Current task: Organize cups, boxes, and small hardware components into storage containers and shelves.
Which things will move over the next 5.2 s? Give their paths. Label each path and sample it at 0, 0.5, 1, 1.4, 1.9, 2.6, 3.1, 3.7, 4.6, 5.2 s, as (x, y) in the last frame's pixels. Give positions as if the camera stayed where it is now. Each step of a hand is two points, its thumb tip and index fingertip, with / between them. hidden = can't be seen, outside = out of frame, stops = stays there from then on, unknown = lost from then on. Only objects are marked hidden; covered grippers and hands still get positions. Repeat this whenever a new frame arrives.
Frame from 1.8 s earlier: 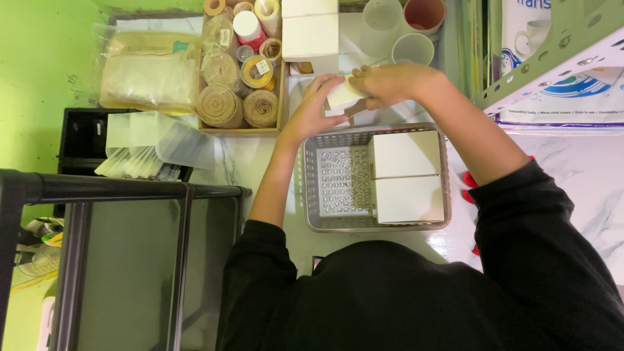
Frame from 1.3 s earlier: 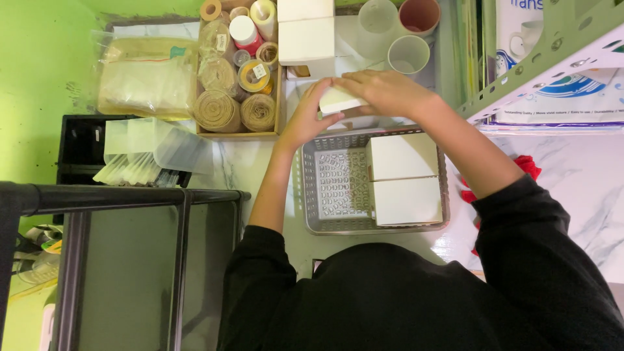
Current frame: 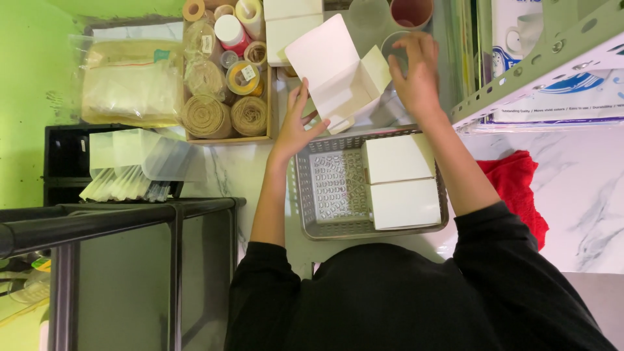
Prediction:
white cardboard mug box: (346, 93) (337, 92) (334, 95) (327, 95) (332, 99) (338, 97) (339, 100) (339, 101) (340, 101) (318, 92)
white mug with grey interior: (399, 51) (393, 60) (370, 56) (327, 91) (323, 107) (331, 118) (331, 118) hidden hidden hidden
left hand: (329, 121)/(304, 76) (324, 124)/(294, 79) (322, 124)/(294, 81) (319, 126)/(292, 82) (324, 127)/(295, 83) (328, 117)/(318, 89) (325, 122)/(306, 104) (331, 130)/(329, 113) (333, 132)/(340, 117) (301, 115)/(309, 101)
right hand: (392, 61)/(397, 47) (381, 83)/(389, 32) (366, 86)/(372, 14) (331, 113)/(321, 65) (328, 127)/(320, 83) (360, 91)/(354, 83) (362, 109)/(349, 85) (367, 110)/(350, 95) (378, 117)/(349, 101) (342, 108)/(324, 91)

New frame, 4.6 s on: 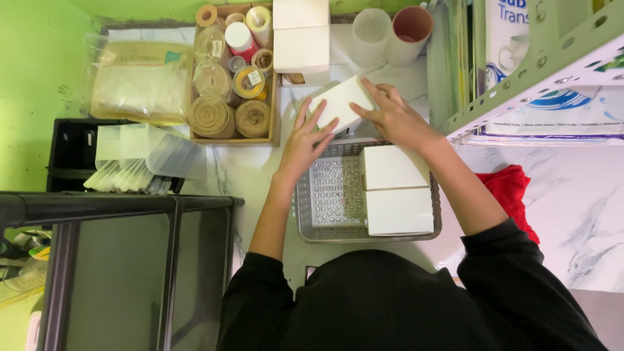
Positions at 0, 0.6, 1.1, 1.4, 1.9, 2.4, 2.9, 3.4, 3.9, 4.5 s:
white cardboard mug box: (341, 107) (321, 99) (302, 90) stops
white cardboard mug box: (395, 167) (395, 167) (395, 167) (395, 167) (395, 167) (391, 194) (390, 195) (367, 129) (358, 128) (357, 129)
grey perforated plastic basket: (368, 191) (368, 191) (368, 191) (368, 191) (368, 191) (367, 214) stops
left hand: (333, 137)/(340, 122) (303, 119)/(312, 106) (283, 110)/(284, 101) (322, 143)/(324, 125) (374, 181)/(372, 146) (375, 184)/(374, 167) (369, 229)/(367, 174) (348, 159)/(343, 119) (354, 154)/(342, 108) (354, 154)/(341, 106)
right hand: (377, 125)/(349, 107) (343, 114)/(326, 97) (329, 120)/(309, 92) (361, 144)/(347, 117) (409, 182)/(412, 145) (408, 194)/(413, 164) (412, 198)/(419, 172) (385, 156)/(384, 123) (371, 152)/(360, 120) (374, 152)/(365, 122)

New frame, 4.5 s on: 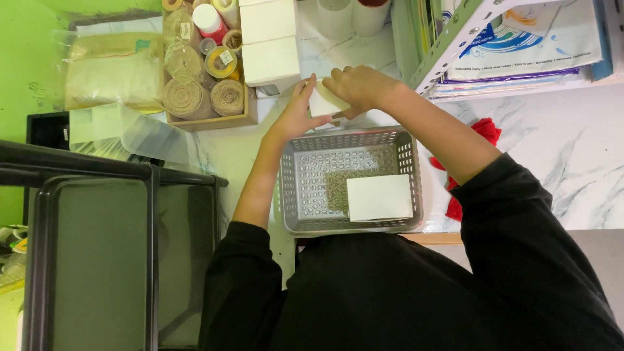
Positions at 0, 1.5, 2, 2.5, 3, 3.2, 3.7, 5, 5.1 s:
white cardboard mug box: (333, 99) (341, 102) (337, 98) (340, 90) (349, 80) (351, 75) (349, 75) (341, 85) (342, 84)
frosted glass mug: (335, 17) (335, 17) (335, 17) (335, 17) (335, 1) (339, 5) outside (343, 57) (343, 58)
left hand: (331, 121)/(314, 75) (328, 117)/(317, 83) (301, 115)/(300, 87) (332, 115)/(319, 83) (339, 107)/(327, 79) (343, 104)/(329, 75) (342, 98)/(322, 59) (336, 107)/(319, 55) (336, 107)/(319, 54)
right hand: (349, 116)/(337, 86) (350, 95)/(340, 75) (360, 77)/(352, 67) (350, 64)/(350, 51) (338, 11)/outside (339, 27)/outside outside (327, 68)/(348, 23) (326, 68)/(348, 23)

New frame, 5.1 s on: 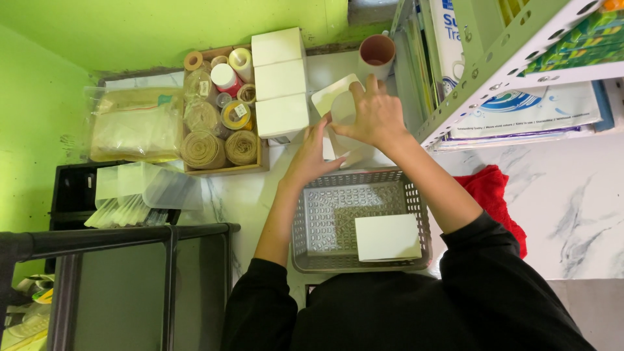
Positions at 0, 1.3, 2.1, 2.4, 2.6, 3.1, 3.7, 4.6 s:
white cardboard mug box: (350, 137) (352, 132) (352, 134) (350, 135) (352, 136) (354, 138) (350, 127) (326, 48)
frosted glass mug: (351, 117) (357, 134) hidden hidden hidden hidden hidden hidden
left hand: (345, 161)/(328, 114) (346, 152)/(344, 135) (342, 156)/(338, 129) (343, 158)/(342, 142) (342, 156)/(339, 142) (342, 158)/(342, 147) (341, 146)/(340, 143) (320, 66)/(320, 57)
right hand: (335, 128)/(355, 88) (367, 136)/(368, 115) (389, 145)/(366, 127) (374, 149)/(364, 134) (375, 147)/(368, 133) (379, 148)/(368, 135) (376, 146)/(362, 131) (343, 66)/(339, 54)

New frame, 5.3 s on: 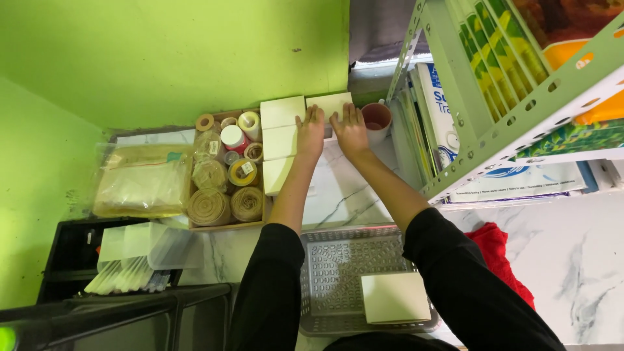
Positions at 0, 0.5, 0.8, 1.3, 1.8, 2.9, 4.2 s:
white cardboard mug box: (330, 111) (332, 143) stops
white cardboard mug box: (395, 297) (395, 297) (395, 297) (392, 302) (370, 229) (357, 211) (356, 212)
left hand: (319, 123)/(319, 111) (338, 175)/(333, 157) (365, 262)/(363, 240) (379, 331)/(374, 273) (358, 258)/(349, 212) (347, 232)/(339, 192) (328, 228)/(337, 186)
right hand: (340, 124)/(336, 114) (344, 185)/(341, 154) (368, 258)/(357, 231) (399, 330)/(389, 284) (376, 256)/(368, 226) (367, 228)/(351, 207) (370, 216)/(349, 200)

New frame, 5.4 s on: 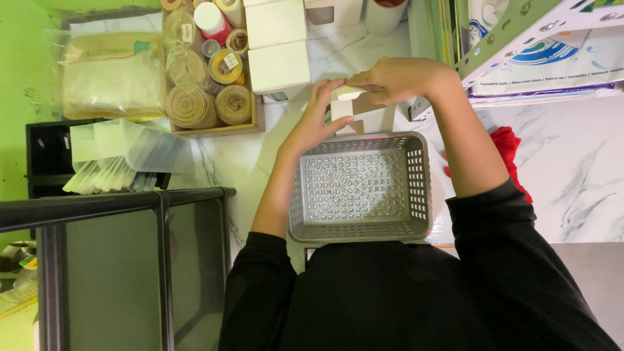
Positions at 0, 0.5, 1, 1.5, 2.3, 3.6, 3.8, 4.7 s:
white cardboard mug box: (362, 107) (359, 106) (370, 106) (367, 102) (358, 105) (358, 86) (359, 80) (353, 83)
white mug with red interior: (385, 14) (385, 14) (385, 14) (385, 14) (385, 14) (385, 14) outside outside
left hand: (351, 120)/(343, 80) (348, 111)/(339, 76) (354, 122)/(349, 79) (358, 121)/(345, 79) (347, 124)/(332, 76) (346, 109)/(316, 56) (347, 107)/(315, 53) (345, 109)/(311, 55)
right hand: (378, 101)/(343, 81) (361, 106)/(346, 85) (373, 101)/(369, 87) (376, 103)/(362, 81) (386, 96)/(380, 77) (369, 17)/(375, 1) (372, 14)/outside (378, 19)/outside

